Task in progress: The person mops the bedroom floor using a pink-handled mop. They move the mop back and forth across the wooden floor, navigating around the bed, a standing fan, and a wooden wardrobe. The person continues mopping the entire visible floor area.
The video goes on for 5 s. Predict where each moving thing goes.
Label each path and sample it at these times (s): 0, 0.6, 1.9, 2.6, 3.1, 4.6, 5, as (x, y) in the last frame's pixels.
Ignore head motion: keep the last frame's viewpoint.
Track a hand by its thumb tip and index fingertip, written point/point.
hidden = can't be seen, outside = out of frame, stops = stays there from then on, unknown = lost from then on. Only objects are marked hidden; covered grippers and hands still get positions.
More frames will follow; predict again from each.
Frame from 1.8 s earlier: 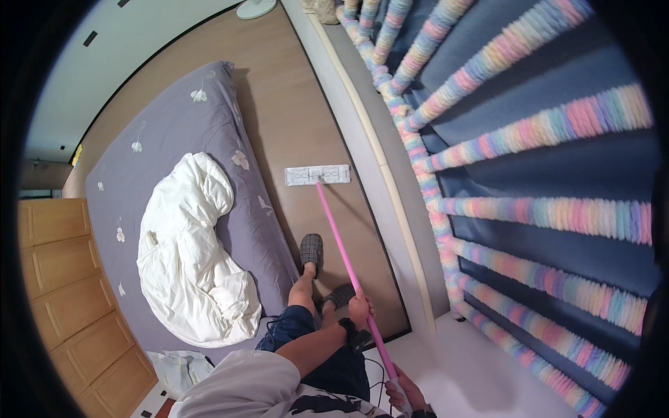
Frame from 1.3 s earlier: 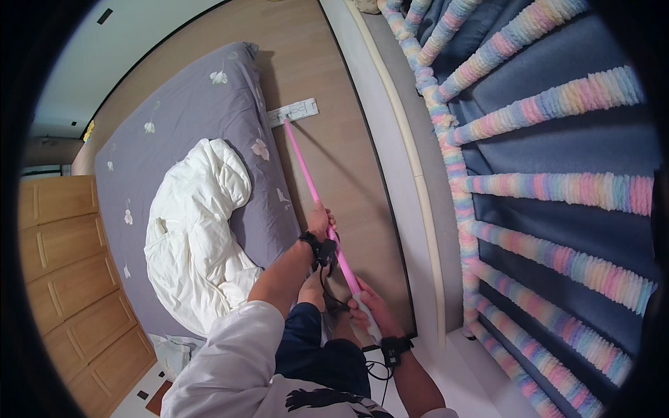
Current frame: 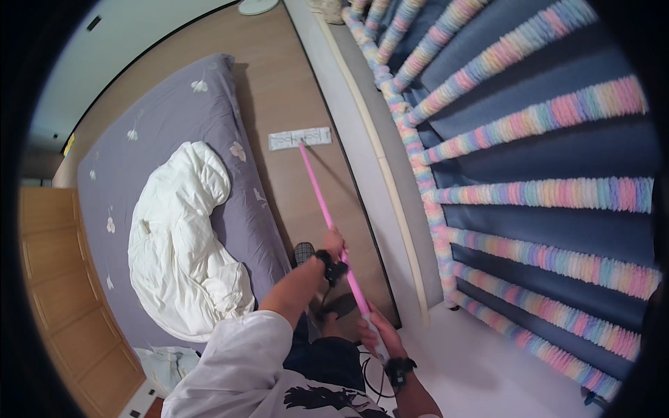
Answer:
pink-handled flat mop: (325, 211) (352, 291) (294, 135) (255, 124) (235, 167) (293, 228) (244, 127)
left hand: (336, 227)/(341, 239) (360, 315)/(365, 327) (321, 146)/(331, 150) (281, 130)/(290, 122) (257, 165)/(262, 156) (295, 211)/(293, 203) (256, 131)/(258, 129)
right hand: (373, 320)/(366, 302) (391, 407)/(383, 390) (422, 121)/(416, 123) (275, 13)/(273, 19) (209, 61)/(207, 68) (215, 140)/(221, 156) (192, 45)/(193, 57)

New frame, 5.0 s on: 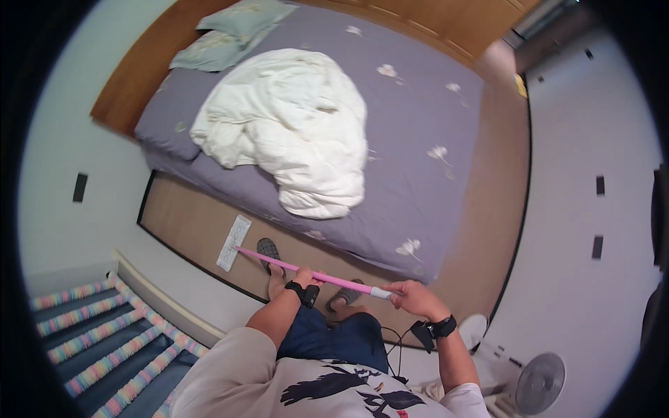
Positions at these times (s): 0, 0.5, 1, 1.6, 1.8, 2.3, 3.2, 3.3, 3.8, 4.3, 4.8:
pink-handled flat mop: (293, 268) (334, 279) (376, 293) (424, 300) (435, 302) (506, 299) (519, 221) (520, 214) (520, 233) (535, 200) (539, 165)
left hand: (307, 266)/(311, 268) (331, 279)/(335, 282) (367, 290)/(370, 297) (413, 301)/(418, 306) (423, 302)/(428, 307) (498, 303)/(501, 304) (502, 225)/(505, 236) (501, 218)/(506, 228) (503, 239)/(506, 249) (520, 211)/(522, 219) (525, 176)/(527, 185)
right hand: (393, 297)/(383, 287) (435, 311)/(417, 305) (462, 322)/(448, 318) (496, 317)/(486, 317) (505, 316)/(492, 315) (563, 306)/(553, 303) (547, 272)/(541, 265) (543, 262)/(538, 257) (544, 279)/(539, 275) (558, 243)/(551, 237) (561, 201)/(556, 196)

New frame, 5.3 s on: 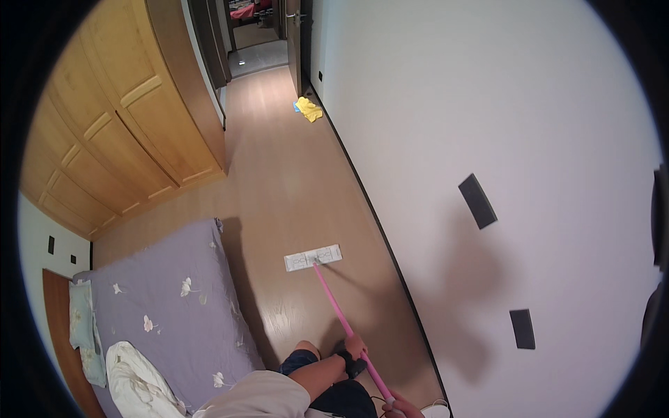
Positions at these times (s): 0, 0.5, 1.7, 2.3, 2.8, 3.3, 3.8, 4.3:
pink-handled flat mop: (342, 319) (307, 203) (287, 121) (286, 105) (285, 92) (277, 77) (307, 118) (307, 93)
yellow cloth: (309, 109) (309, 109) (309, 109) (309, 109) (309, 109) (309, 109) (309, 109) (303, 68)
small blue cloth: (296, 107) (296, 107) (296, 107) (296, 107) (296, 107) (296, 107) (296, 107) (294, 68)
left hand: (365, 342)/(362, 345) (322, 226)/(324, 234) (308, 151)/(309, 154) (302, 128)/(303, 131) (302, 117)/(301, 118) (284, 95)/(286, 96) (318, 147)/(319, 148) (319, 119)/(319, 120)
right hand: (392, 401)/(387, 392) (338, 249)/(334, 244) (312, 107)/(309, 118) (307, 84)/(309, 96) (301, 65)/(300, 77) (288, 67)/(286, 76) (327, 100)/(325, 112) (319, 84)/(319, 93)

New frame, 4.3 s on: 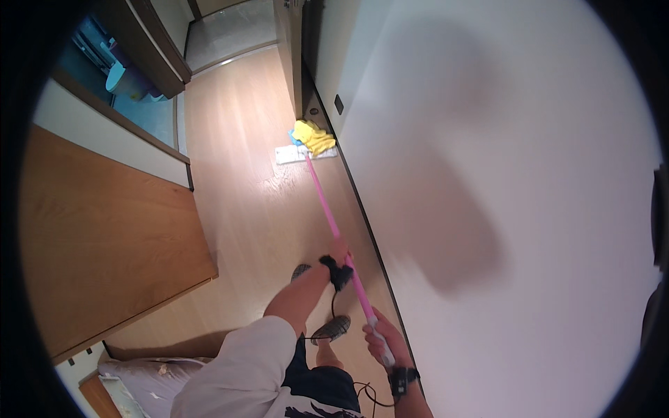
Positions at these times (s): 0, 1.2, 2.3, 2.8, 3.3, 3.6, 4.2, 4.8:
pink-handled flat mop: (330, 219) (363, 315) (287, 286) (227, 225) (276, 319) (339, 383) (285, 374) (385, 406)
left hand: (347, 244)/(347, 246) (375, 330)/(375, 339) (309, 294)/(315, 305) (245, 226)/(251, 240) (293, 313)/(302, 320) (359, 373)/(367, 378) (300, 361)/(309, 368) (403, 401)/(404, 403)
right hand: (377, 325)/(369, 307) (399, 415)/(393, 398) (347, 383)/(342, 365) (268, 304)/(264, 290) (351, 389)/(343, 374) outside/(408, 417) outside/(353, 412) outside

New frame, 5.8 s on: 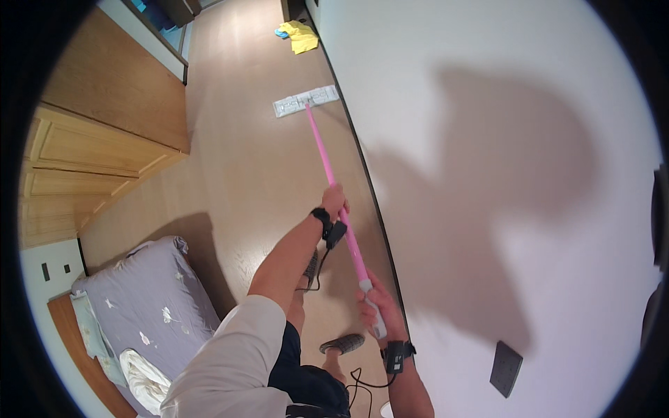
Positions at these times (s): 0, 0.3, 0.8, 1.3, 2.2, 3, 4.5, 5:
pink-handled flat mop: (328, 171) (362, 278) (386, 376) (358, 297) (350, 390) (270, 336) (289, 403) outside
left hand: (340, 185)/(344, 196) (369, 285)/(370, 297) (395, 392)/(395, 397) (358, 291)/(360, 302) (366, 391)/(372, 398) (283, 320)/(295, 326) (297, 388)/(310, 393) (339, 413)/(350, 417)
right hand: (370, 293)/(365, 271) (394, 391)/(389, 371) outside (383, 400)/(377, 381) outside outside/(325, 404) outside outside

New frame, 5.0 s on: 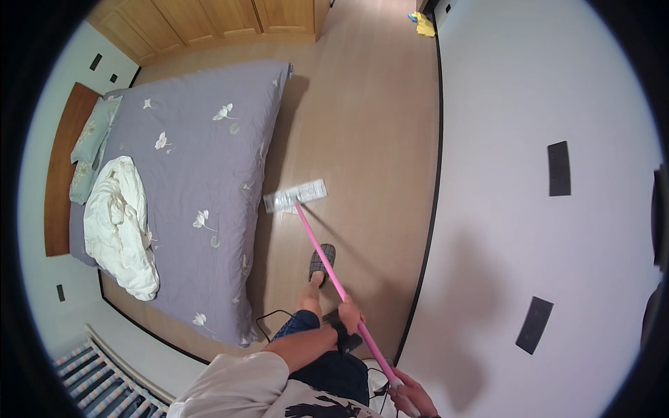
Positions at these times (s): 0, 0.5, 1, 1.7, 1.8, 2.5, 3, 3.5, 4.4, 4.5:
pink-handled flat mop: (336, 282) (289, 210) (332, 333) (364, 236) (366, 235) (388, 357) (425, 275) (387, 364) (377, 362) (371, 374)
left hand: (345, 292)/(355, 306) (294, 219)/(304, 234) (350, 336)/(350, 341) (361, 239)/(363, 258) (360, 236)/(364, 254) (382, 365)/(382, 375) (413, 275)/(410, 289) (379, 362)/(375, 371) (374, 358)/(368, 366) (367, 371)/(361, 379)
right hand: (397, 388)/(391, 369) (332, 310)/(330, 291) outside/(381, 407) (376, 347)/(375, 329) (378, 345)/(376, 325) outside (415, 373)/(412, 356) outside outside outside

